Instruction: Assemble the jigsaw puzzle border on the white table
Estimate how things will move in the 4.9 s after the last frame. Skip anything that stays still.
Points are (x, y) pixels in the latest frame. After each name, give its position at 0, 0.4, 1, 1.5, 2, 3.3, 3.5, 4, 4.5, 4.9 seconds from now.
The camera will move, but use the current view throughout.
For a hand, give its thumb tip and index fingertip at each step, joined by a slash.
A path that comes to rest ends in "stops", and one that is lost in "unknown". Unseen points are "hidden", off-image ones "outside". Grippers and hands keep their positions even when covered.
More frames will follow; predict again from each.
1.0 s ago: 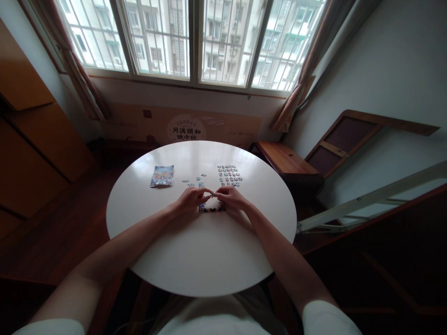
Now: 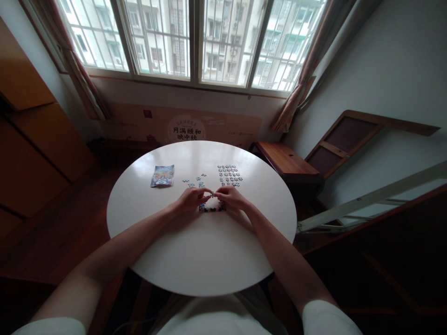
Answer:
small jigsaw edge piece: (212, 194) (212, 194) (212, 194) (213, 194) (220, 185) stops
right hand: (214, 195)/(214, 198) (214, 195)/(215, 198) (214, 195)/(215, 198) (214, 195)/(214, 197) (220, 184)/(222, 187) (222, 184)/(221, 184) (221, 185)/(221, 185) stops

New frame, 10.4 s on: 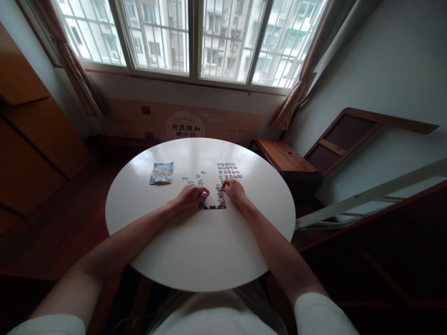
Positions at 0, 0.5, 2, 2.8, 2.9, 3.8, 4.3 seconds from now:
left hand: (208, 194)/(208, 195) (208, 194)/(208, 195) (190, 180)/(190, 178) (182, 177)/(184, 175) (183, 179)/(184, 176) (192, 182)/(190, 175) (195, 181)/(190, 187)

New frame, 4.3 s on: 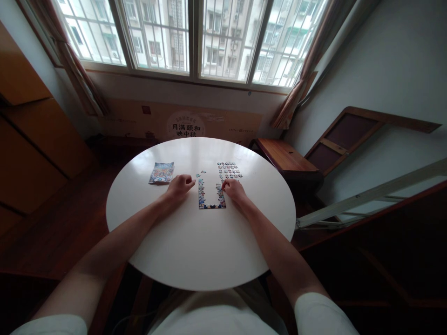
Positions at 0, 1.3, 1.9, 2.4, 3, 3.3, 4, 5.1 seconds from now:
small jigsaw edge piece: (203, 172) (204, 171) (204, 174) (221, 168) (220, 179) (219, 180) stops
left hand: (195, 181)/(191, 187) (199, 188)/(192, 194) (199, 188)/(192, 195) (216, 202)/(221, 194) (214, 208)/(220, 202) (212, 210)/(215, 207) (211, 210)/(213, 208) (216, 210)/(223, 198)
right hand: (227, 186)/(221, 190) (205, 174)/(203, 177) (207, 178)/(204, 177) (222, 172)/(219, 169) (220, 180)/(220, 178) (220, 181)/(219, 180) stops

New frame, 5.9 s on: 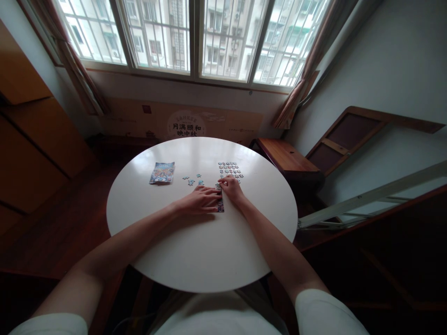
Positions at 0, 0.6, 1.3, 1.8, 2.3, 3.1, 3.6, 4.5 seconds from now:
left hand: (217, 211)/(225, 198) (217, 210)/(225, 198) (214, 205)/(220, 193) (213, 206)/(220, 194) (213, 200)/(216, 186) (195, 180)/(200, 176) (194, 179)/(198, 177) (189, 176)/(193, 177)

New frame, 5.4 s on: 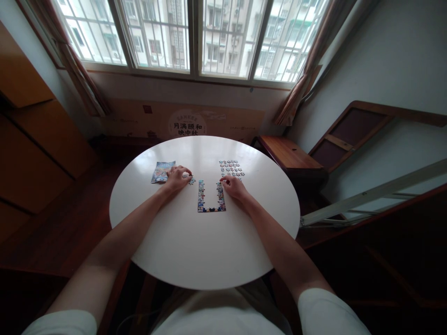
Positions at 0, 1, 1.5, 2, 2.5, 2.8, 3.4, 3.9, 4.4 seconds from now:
small light blue jigsaw piece: (191, 176) (206, 184) (210, 183) (218, 179) stops
left hand: (191, 177)/(191, 175) (210, 183)/(208, 169) (210, 182)/(207, 168) (217, 205)/(224, 193) (217, 207)/(225, 195) (217, 206)/(225, 195) (217, 206)/(226, 194) (211, 191)/(216, 181) (184, 178)/(187, 174)
right hand: (224, 183)/(220, 182) (209, 184)/(206, 183) (209, 183)/(211, 184) (221, 178)/(219, 178) (222, 181)/(218, 180) stops

